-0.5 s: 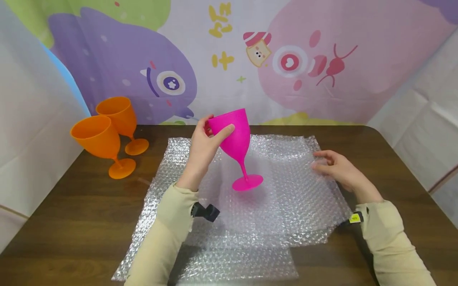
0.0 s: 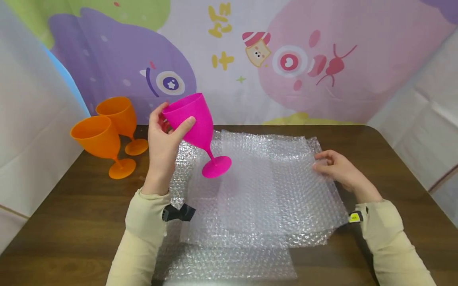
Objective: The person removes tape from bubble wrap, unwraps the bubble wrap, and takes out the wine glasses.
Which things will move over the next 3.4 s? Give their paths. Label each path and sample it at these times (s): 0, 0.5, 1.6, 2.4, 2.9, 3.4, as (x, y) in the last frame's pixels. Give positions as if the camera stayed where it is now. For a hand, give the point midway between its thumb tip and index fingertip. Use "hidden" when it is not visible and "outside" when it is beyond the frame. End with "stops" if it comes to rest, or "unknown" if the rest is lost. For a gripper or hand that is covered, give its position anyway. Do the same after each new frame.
pink plastic wine glass: hidden (148, 132) (97, 167) (83, 176) stops

